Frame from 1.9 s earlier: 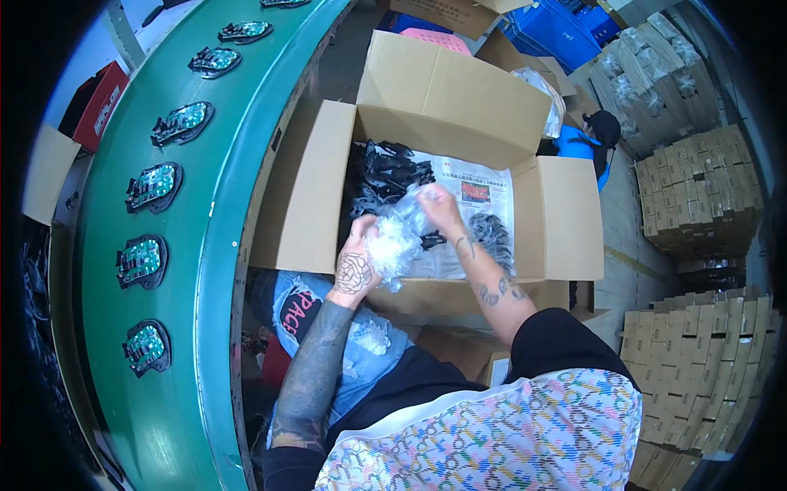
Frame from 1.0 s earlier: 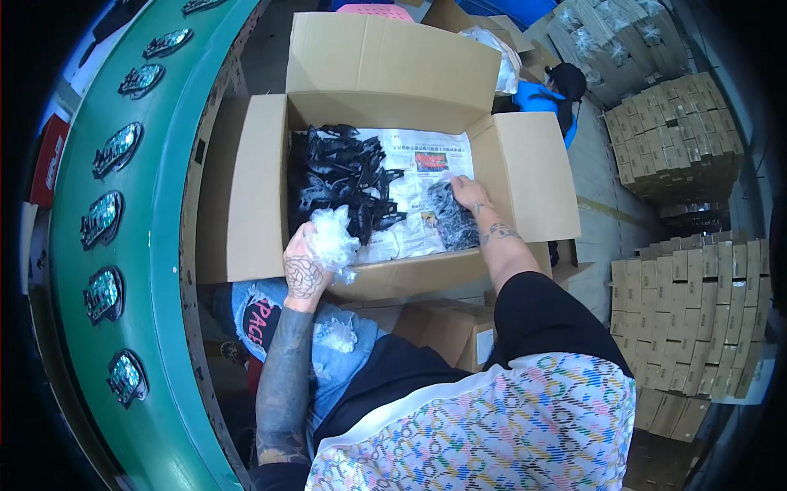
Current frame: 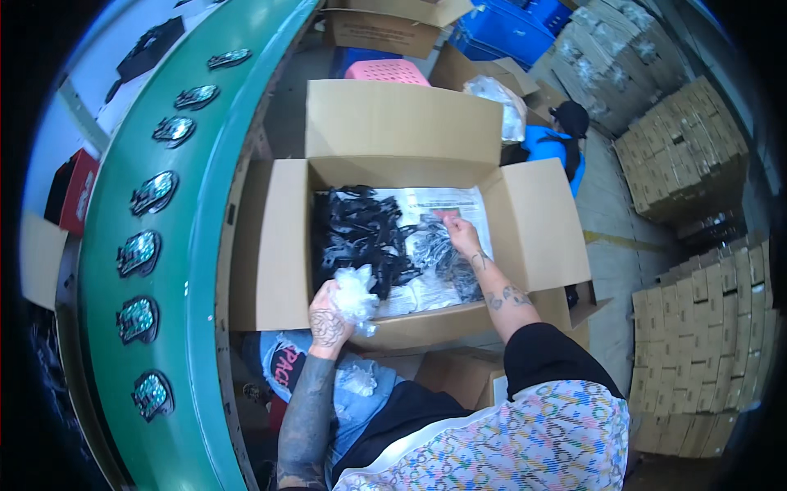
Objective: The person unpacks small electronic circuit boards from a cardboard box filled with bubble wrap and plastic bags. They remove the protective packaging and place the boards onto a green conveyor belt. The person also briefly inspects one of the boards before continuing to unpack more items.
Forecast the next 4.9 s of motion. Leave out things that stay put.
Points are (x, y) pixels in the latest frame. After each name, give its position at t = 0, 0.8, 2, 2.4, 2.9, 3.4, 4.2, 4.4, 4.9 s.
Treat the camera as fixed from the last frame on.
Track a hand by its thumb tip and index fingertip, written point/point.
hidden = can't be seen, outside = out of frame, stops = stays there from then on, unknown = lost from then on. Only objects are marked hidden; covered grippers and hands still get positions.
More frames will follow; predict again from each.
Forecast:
crumpled wad of clear plastic bags: (354, 297) (356, 297) (367, 298) (364, 309) (372, 305) (374, 311) (375, 323) stops
bunch of clear plastic parts bags: (435, 243) (384, 205) (395, 202) (333, 284) hidden hidden hidden hidden hidden
small clear plastic bag: hidden hidden hidden hidden hidden (392, 241) (427, 226) (416, 263) (405, 250)
left hand: (361, 298)/(352, 290) (361, 297)/(348, 288) (372, 303)/(329, 262) (368, 310)/(359, 281) (375, 310)/(372, 294) (375, 315)/(372, 300) (374, 328)/(369, 308) stops
right hand: (444, 218)/(449, 228) (411, 162)/(415, 174) (441, 180)/(432, 192) (355, 273)/(352, 284) (411, 227)/(421, 224) (395, 231)/(401, 231) (440, 200)/(438, 196) (412, 247)/(410, 246) (419, 231)/(420, 231)

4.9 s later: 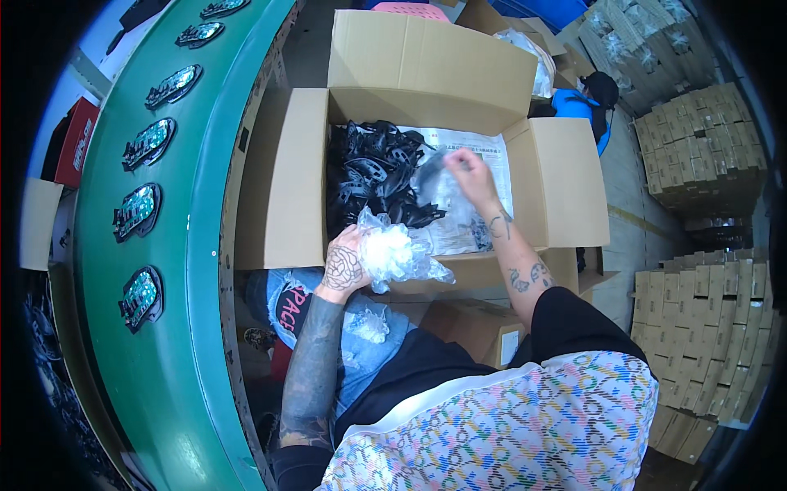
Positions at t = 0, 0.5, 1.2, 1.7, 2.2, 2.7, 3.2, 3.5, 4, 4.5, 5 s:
crumpled wad of clear plastic bags: (391, 253) (398, 249) (389, 254) (390, 251) (364, 249) (358, 208) (379, 218) (374, 223) (369, 225) (365, 227) (363, 228)
small clear plastic bag: (430, 176) (403, 181) (384, 173) (434, 184) hidden hidden hidden hidden hidden hidden hidden
bunch of clear plastic parts bags: (481, 233) (481, 233) (481, 233) (481, 233) (481, 233) (481, 233) (481, 233) (482, 233) (480, 226) (424, 202) (430, 186)
left hand: (387, 257)/(385, 236) (396, 252)/(393, 233) (384, 257)/(381, 239) (385, 256)/(381, 238) (375, 234)/(372, 219) (386, 216)/(350, 186) (379, 233)/(372, 211) (379, 240)/(372, 217) (375, 242)/(366, 217) stops
right hand: (446, 159)/(447, 160) (453, 145)/(460, 143) (395, 183)/(406, 189) (439, 130)/(431, 137) (351, 245)/(344, 227) (369, 182)/(362, 192) (393, 193)/(379, 184) (501, 249)/(477, 209) (491, 237)/(483, 205) (439, 210)/(430, 169) (455, 161)/(457, 168)

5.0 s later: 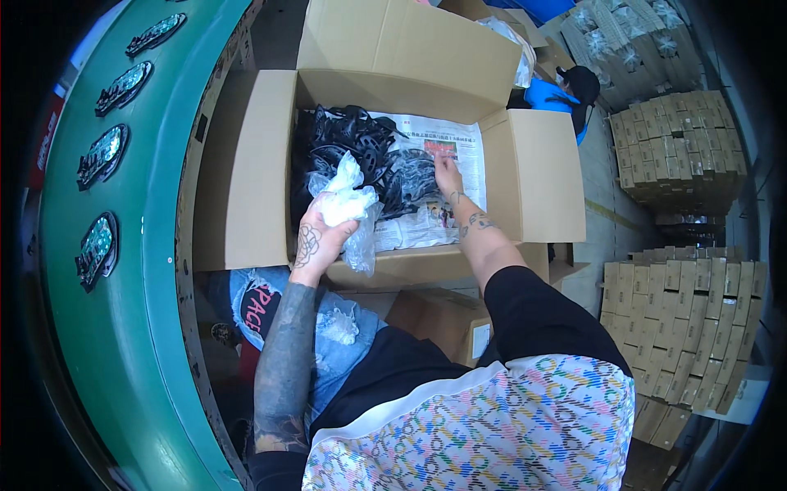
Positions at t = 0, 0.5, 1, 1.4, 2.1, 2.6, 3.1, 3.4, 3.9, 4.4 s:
crumpled wad of clear plastic bags: (346, 204) (341, 207) (348, 208) (350, 209) (378, 225) (380, 223) (375, 224) (380, 218) stops
bunch of clear plastic parts bags: (412, 176) (404, 174) (404, 175) (406, 150) (362, 116) (387, 103) (340, 187) hidden hidden hidden
small clear plastic bag: hidden hidden hidden hidden (315, 137) (315, 137) (315, 137) (315, 137) (335, 144) (335, 133)
left hand: (355, 224)/(346, 198) (349, 226)/(341, 203) (354, 227)/(345, 201) (359, 227)/(351, 203) (381, 248)/(376, 220) (379, 245)/(371, 215) (382, 240)/(361, 191) (382, 234)/(375, 215) (390, 239)/(379, 218) (390, 239)/(379, 217)
right hand: (437, 153)/(438, 162) (420, 153)/(428, 168) (420, 156)/(422, 164) (423, 118)/(425, 124) (396, 74)/(393, 78) (429, 75)/(427, 75) (363, 204)/(360, 211) (344, 138)/(349, 140) (324, 121)/(330, 116) (372, 114)/(373, 108)

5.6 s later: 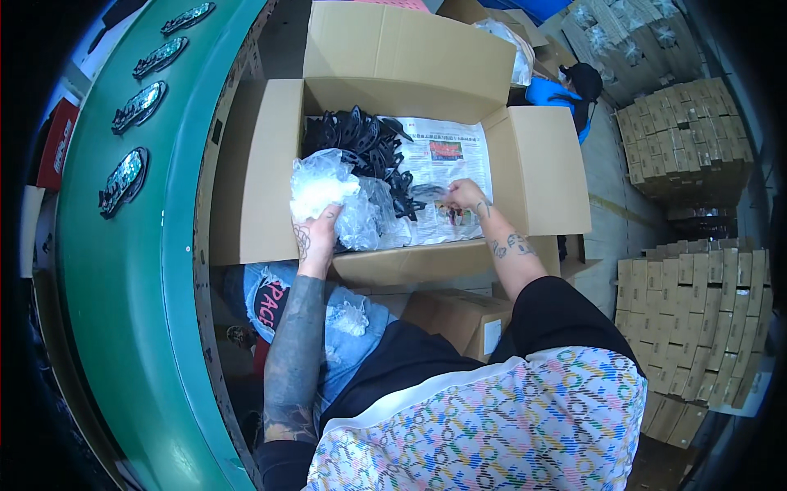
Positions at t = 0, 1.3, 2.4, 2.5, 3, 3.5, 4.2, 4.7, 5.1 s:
crumpled wad of clear plastic bags: (334, 196) (313, 343) outside outside hidden hidden hidden hidden hidden
small clear plastic bag: (428, 193) (393, 222) hidden hidden hidden hidden hidden hidden hidden
left hand: (339, 204)/(331, 191) (325, 357)/(315, 341) outside outside (339, 457)/(332, 457) (351, 467)/(344, 470) (341, 482)/(341, 482) outside outside
right hand: (441, 199)/(446, 198) (379, 205)/(385, 200) outside outside outside outside outside outside outside/(189, 488)

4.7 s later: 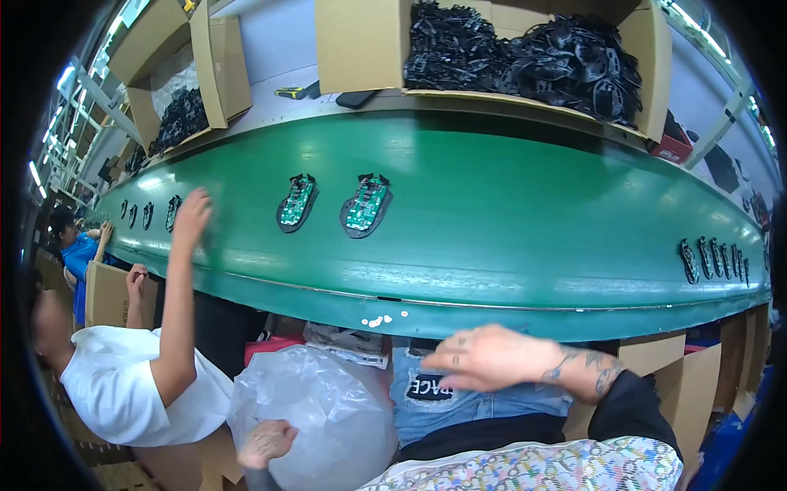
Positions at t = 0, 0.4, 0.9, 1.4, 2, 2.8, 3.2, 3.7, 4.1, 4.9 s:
left hand: (296, 431)/(288, 433) (372, 246)/(375, 233) (347, 108)/(333, 106) (335, 104)/(319, 100) (327, 114)/(311, 100) (516, 204)/(510, 173) (507, 219)/(504, 187) (509, 228)/(509, 191) (514, 226)/(513, 190) (516, 229)/(514, 192)
right hand: (447, 385)/(429, 365) (498, 289)/(491, 271) (493, 256)/(488, 252) (493, 254)/(489, 253) (500, 248)/(493, 247) (517, 178)/(520, 185) (513, 195)/(514, 195) (517, 197)/(520, 198) (519, 196)/(522, 197) (524, 197)/(524, 198)

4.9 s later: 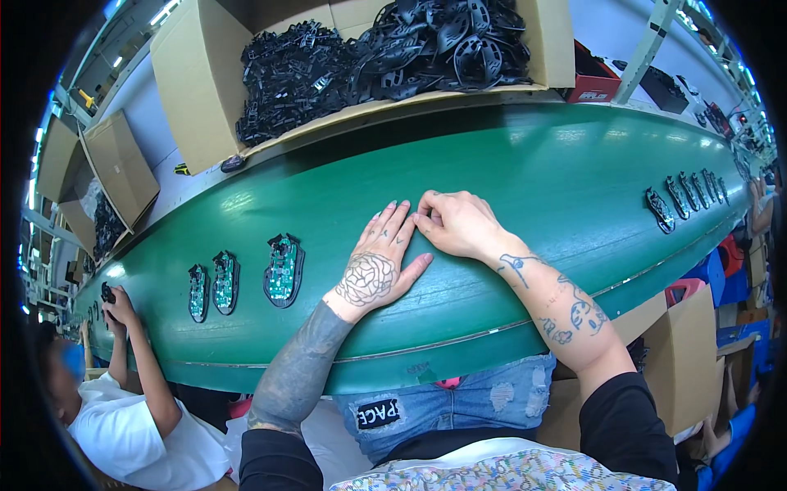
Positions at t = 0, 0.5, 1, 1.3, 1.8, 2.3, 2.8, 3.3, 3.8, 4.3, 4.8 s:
green circuit board on black mouse base: (283, 270) (283, 270) (283, 270) (283, 270) (283, 270) (283, 270) (283, 270) (283, 270) (283, 270) (292, 287) (365, 253)
right hand: (424, 218)/(429, 216) (424, 218)/(428, 215) (425, 220)/(429, 214) (425, 220)/(429, 214) (425, 218)/(431, 214) (425, 217)/(431, 215) (403, 224)/(415, 219) (411, 224)/(420, 219) (407, 225)/(417, 220) (413, 220)/(421, 217) (396, 268)/(391, 235)

